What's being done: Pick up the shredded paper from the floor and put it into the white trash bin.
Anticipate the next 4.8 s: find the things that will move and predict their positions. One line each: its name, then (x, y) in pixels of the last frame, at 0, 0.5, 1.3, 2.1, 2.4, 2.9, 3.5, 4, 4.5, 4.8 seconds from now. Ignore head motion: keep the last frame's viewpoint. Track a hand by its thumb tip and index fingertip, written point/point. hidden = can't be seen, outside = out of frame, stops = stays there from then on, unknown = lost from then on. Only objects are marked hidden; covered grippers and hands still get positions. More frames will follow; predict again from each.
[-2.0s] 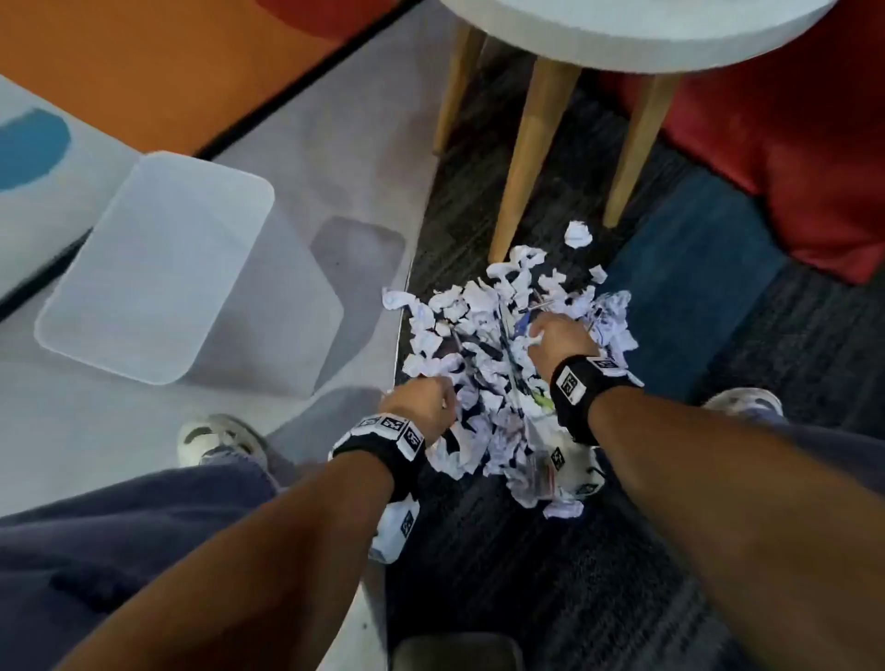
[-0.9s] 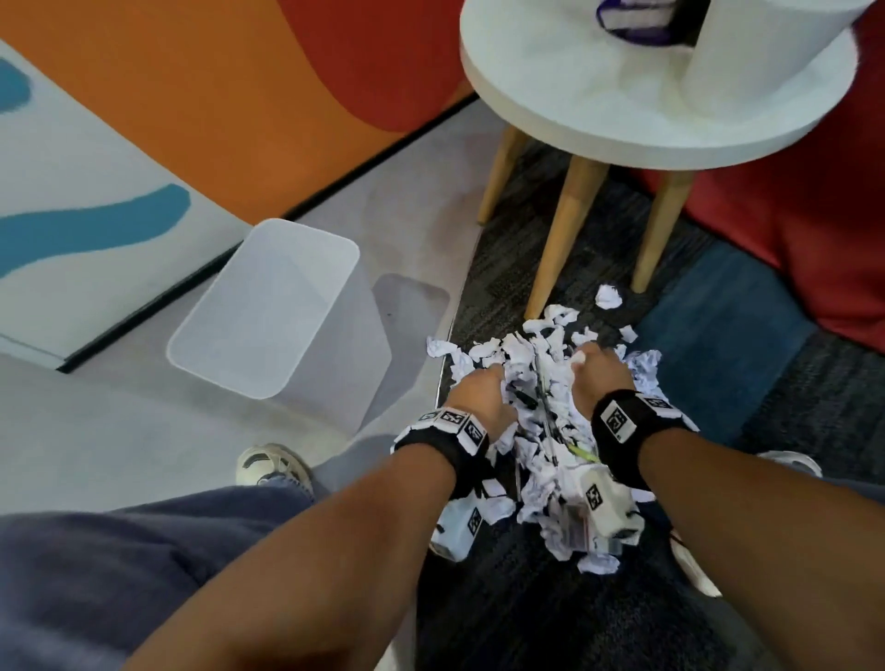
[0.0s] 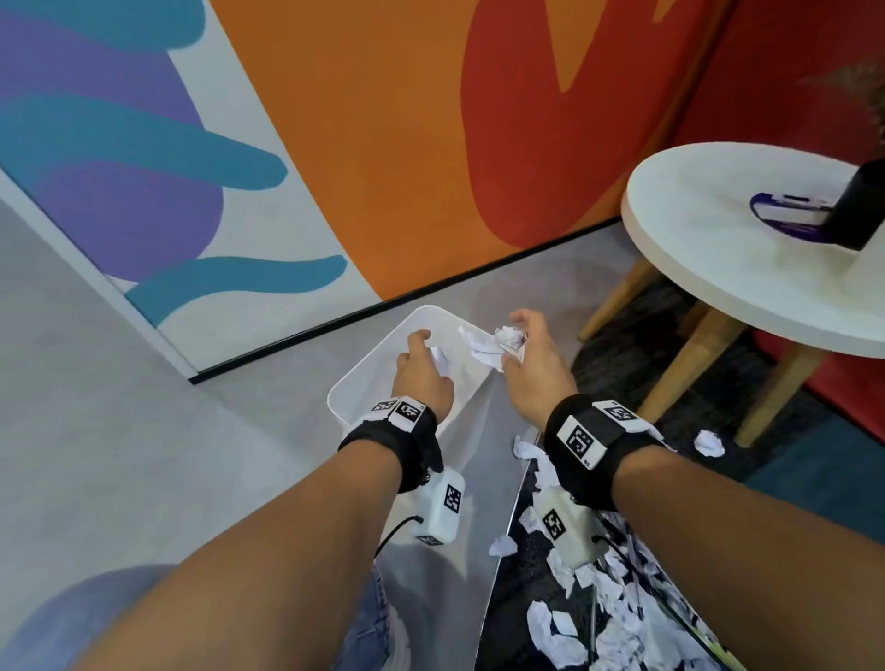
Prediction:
bunch of white paper scraps: (495, 344) (473, 345) hidden hidden hidden hidden hidden hidden hidden hidden
white paper scrap: hidden hidden hidden hidden hidden (566, 519) (469, 367) hidden hidden hidden
left hand: (440, 374)/(428, 333) (431, 372)/(422, 345) (562, 495)/(564, 495) (520, 562)/(520, 551) (506, 565)/(503, 562) (559, 506)/(561, 509) (441, 375)/(445, 374) (424, 392)/(442, 387) (555, 399)/(561, 402) (553, 510)/(556, 519)
right hand: (514, 357)/(510, 319) (468, 355)/(465, 326) (560, 555)/(557, 550) (550, 639)/(539, 605) (552, 615)/(544, 607) (571, 505)/(563, 505) (473, 365)/(466, 362) (469, 363)/(461, 365) (561, 427)/(565, 422) (558, 593)/(568, 588)

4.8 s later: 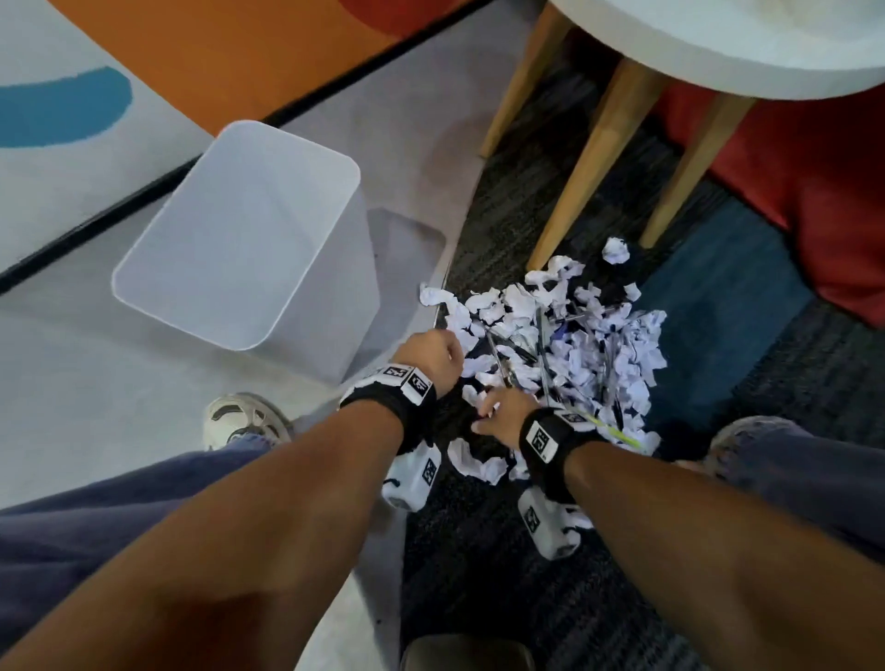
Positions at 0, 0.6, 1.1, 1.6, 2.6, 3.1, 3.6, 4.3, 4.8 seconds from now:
curved crumpled paper strip: (476, 463) (476, 463) (462, 434) (495, 371) (253, 212) hidden hidden hidden hidden
crumpled white paper piece: (478, 367) (478, 367) (471, 381) (465, 321) hidden hidden hidden hidden hidden
crumpled white paper piece: hidden (461, 338) (461, 338) hidden hidden hidden hidden (468, 355) (462, 355)
left hand: (456, 354)/(460, 362) (469, 384)/(476, 352) (467, 382)/(454, 387) (460, 338)/(453, 311) (197, 238)/(209, 228) (362, 239)/(380, 239) (451, 328)/(455, 333) (454, 368)/(469, 344) (455, 351)/(455, 334)
right hand: (471, 427)/(480, 420) (481, 466)/(473, 430) (482, 439)/(470, 428) (509, 384)/(503, 376) (288, 197)/(286, 196) (426, 258)/(433, 274) (503, 375)/(510, 377) (489, 402)/(490, 382) (501, 366)/(508, 352)

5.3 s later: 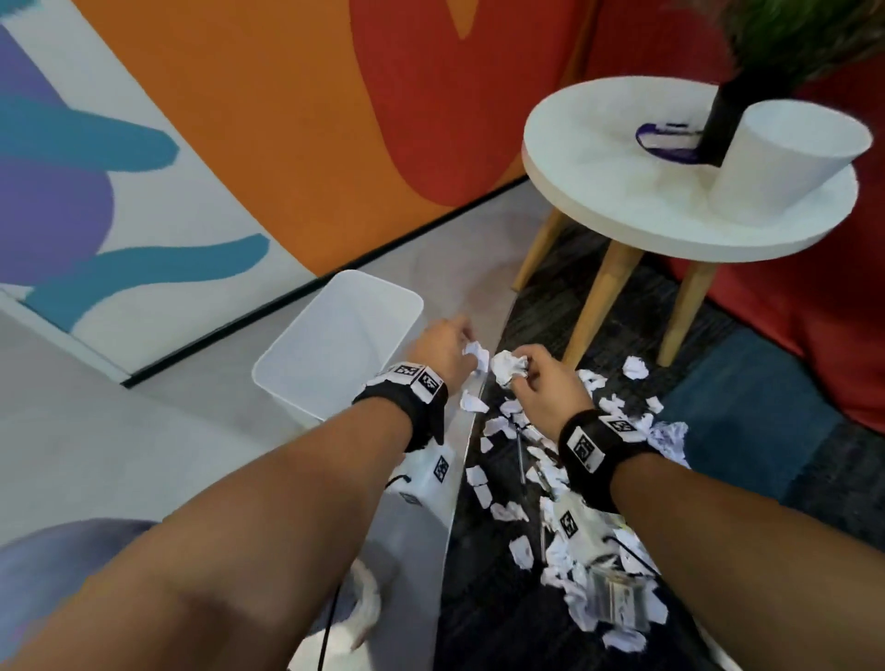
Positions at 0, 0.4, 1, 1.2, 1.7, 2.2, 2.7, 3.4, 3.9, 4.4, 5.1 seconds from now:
crumpled white paper piece: (477, 356) (358, 327) hidden hidden hidden hidden hidden hidden hidden hidden hidden
crumpled white paper wad: (507, 367) (397, 317) hidden hidden hidden hidden hidden hidden hidden hidden hidden
small crumpled paper scrap: (507, 512) (507, 512) (507, 512) (507, 512) (507, 512) (518, 512) (517, 517) (513, 409) (360, 328) hidden hidden
crumpled white paper clump: hidden hidden hidden hidden hidden (550, 469) (545, 461) (544, 398) (408, 322) (368, 321) hidden
left hand: (471, 357)/(471, 342) (346, 323)/(344, 311) (350, 335)/(366, 327) (413, 342)/(428, 340) (500, 416)/(512, 420) (514, 502)/(517, 489) (509, 501)/(512, 497) (514, 412)/(515, 400) (359, 329)/(352, 317) (338, 377)/(341, 356) (448, 373)/(461, 371)
right hand: (511, 373)/(512, 358) (401, 329)/(400, 304) (394, 345)/(401, 317) (456, 364)/(465, 355) (559, 458)/(560, 465) (560, 479)/(554, 466) (553, 474)/(552, 460) (549, 405)/(552, 383) (415, 338)/(415, 313) (372, 338)/(372, 314) (492, 403)/(489, 399)

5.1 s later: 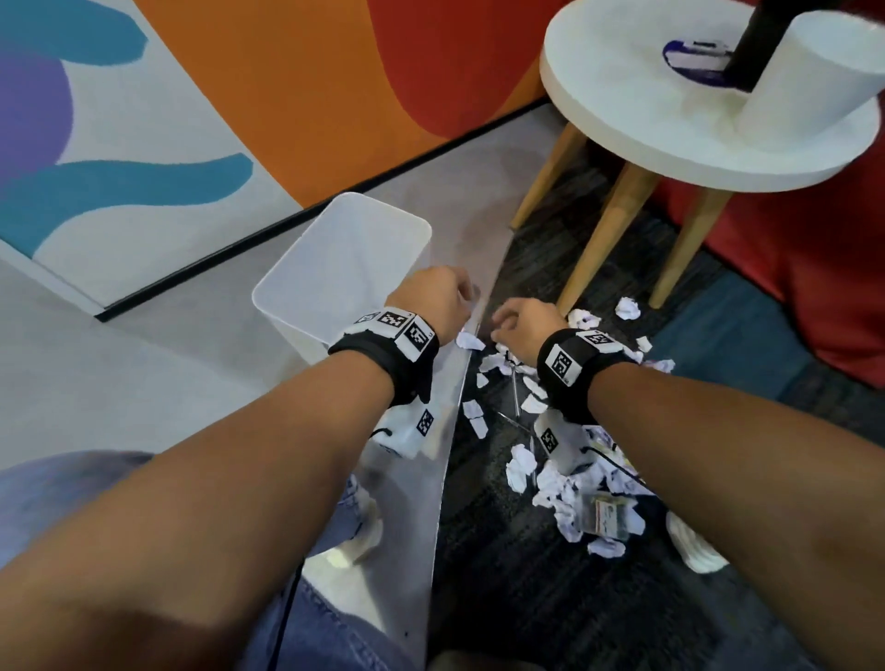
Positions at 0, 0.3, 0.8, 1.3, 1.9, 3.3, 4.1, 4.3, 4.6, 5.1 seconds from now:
crumpled white paper piece: (521, 465) (521, 465) (521, 465) (523, 472) (542, 390) hidden hidden hidden hidden hidden
white paper scrap: hidden hidden (560, 437) (556, 440) (574, 376) hidden hidden hidden hidden hidden
white paper scraps: hidden hidden hidden hidden hidden hidden (570, 461) (570, 461) (570, 460) (568, 437)
crumpled white paper clump: hidden hidden hidden hidden hidden hidden (578, 429) (578, 429) (578, 424) (598, 423)
left hand: (457, 298)/(470, 296) (502, 362)/(510, 361) (527, 437)/(530, 433) (509, 462)/(512, 457) (525, 393)/(530, 384) (394, 259)/(405, 245) (552, 409)/(561, 408) (567, 455)/(563, 449) (556, 494)/(548, 462) (553, 447)/(542, 438)
right hand: (496, 332)/(494, 328) (545, 403)/(546, 401) (565, 472)/(567, 452) (560, 452)/(565, 444) (560, 384)/(575, 366) (421, 270)/(430, 249) (590, 444)/(593, 445) (576, 462)/(585, 444) (583, 466)/(580, 463) (586, 440)/(596, 443)

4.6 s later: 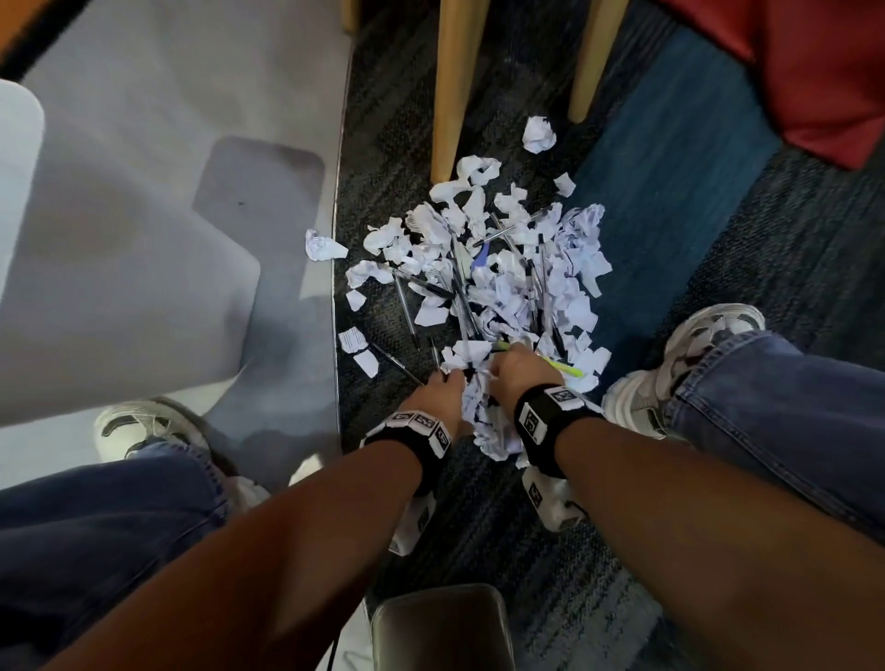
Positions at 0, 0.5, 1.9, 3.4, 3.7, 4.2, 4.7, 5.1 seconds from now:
white paper scraps: (473, 398) (461, 378) outside hidden hidden hidden hidden hidden
crumpled white paper clump: (473, 356) (491, 363) outside hidden hidden hidden hidden hidden
tapered white paper scrap: (324, 246) (324, 246) (324, 246) (324, 246) (324, 246) (327, 249) (266, 230) (148, 191)
small torn paper piece: (368, 273) (368, 273) (368, 273) (368, 273) (368, 273) (375, 295) (379, 256) (209, 125)
left hand: (470, 427)/(458, 386) (454, 379)/(444, 363) outside (295, 289)/(306, 282) (323, 281)/(321, 260) (330, 279)/(341, 268) (310, 290)/(314, 272) (95, 196)/(95, 174)
right hand: (500, 380)/(498, 373) (497, 354)/(510, 355) outside (377, 276)/(375, 266) (367, 286)/(350, 252) (379, 294)/(376, 289) (372, 262)/(378, 255) (186, 144)/(189, 115)

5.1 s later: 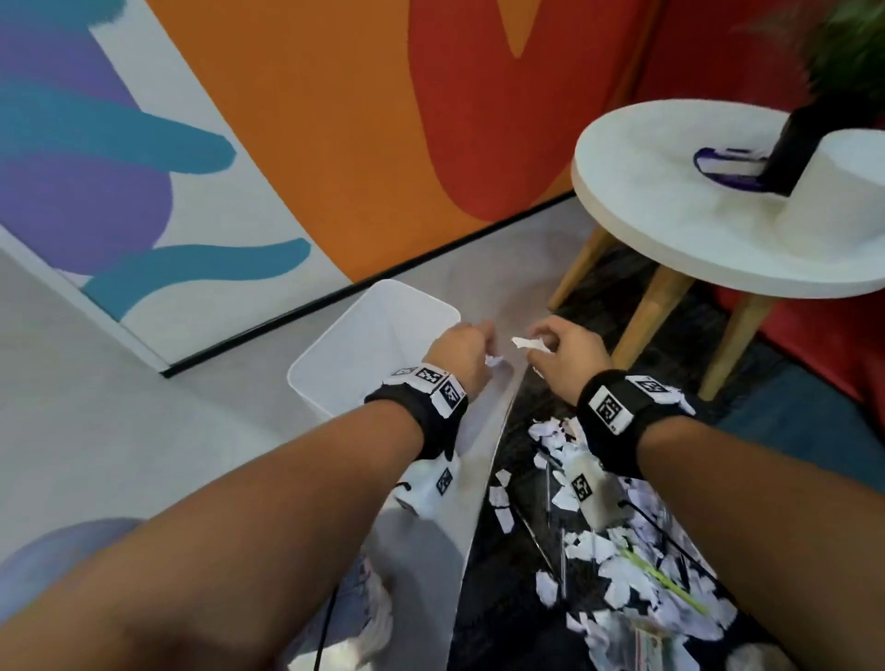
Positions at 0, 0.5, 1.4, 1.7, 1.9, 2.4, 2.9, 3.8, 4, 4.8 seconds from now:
small torn paper piece: (530, 344) (431, 330) hidden hidden hidden hidden hidden hidden hidden hidden
large crumpled paper piece: hidden hidden hidden hidden hidden (594, 436) (596, 435) (522, 344) (431, 321) hidden
small crumpled paper wad: hidden hidden hidden hidden hidden (674, 505) (679, 504) (581, 377) (490, 354) hidden
left hand: (489, 358)/(490, 350) (378, 370)/(380, 355) (508, 346)/(523, 346) (579, 426)/(589, 431) (604, 457)/(612, 462) (566, 451)/(589, 424) (584, 449)/(596, 442) (507, 331)/(505, 328) (413, 315)/(412, 311) (366, 359)/(374, 351)
right hand: (525, 350)/(529, 339) (428, 336)/(433, 325) (558, 382)/(564, 387) (644, 455)/(639, 462) (654, 493)/(656, 490) (662, 534)/(675, 502) (655, 515)/(682, 491) (575, 371)/(573, 367) (486, 348)/(484, 346) (386, 358)/(386, 343)

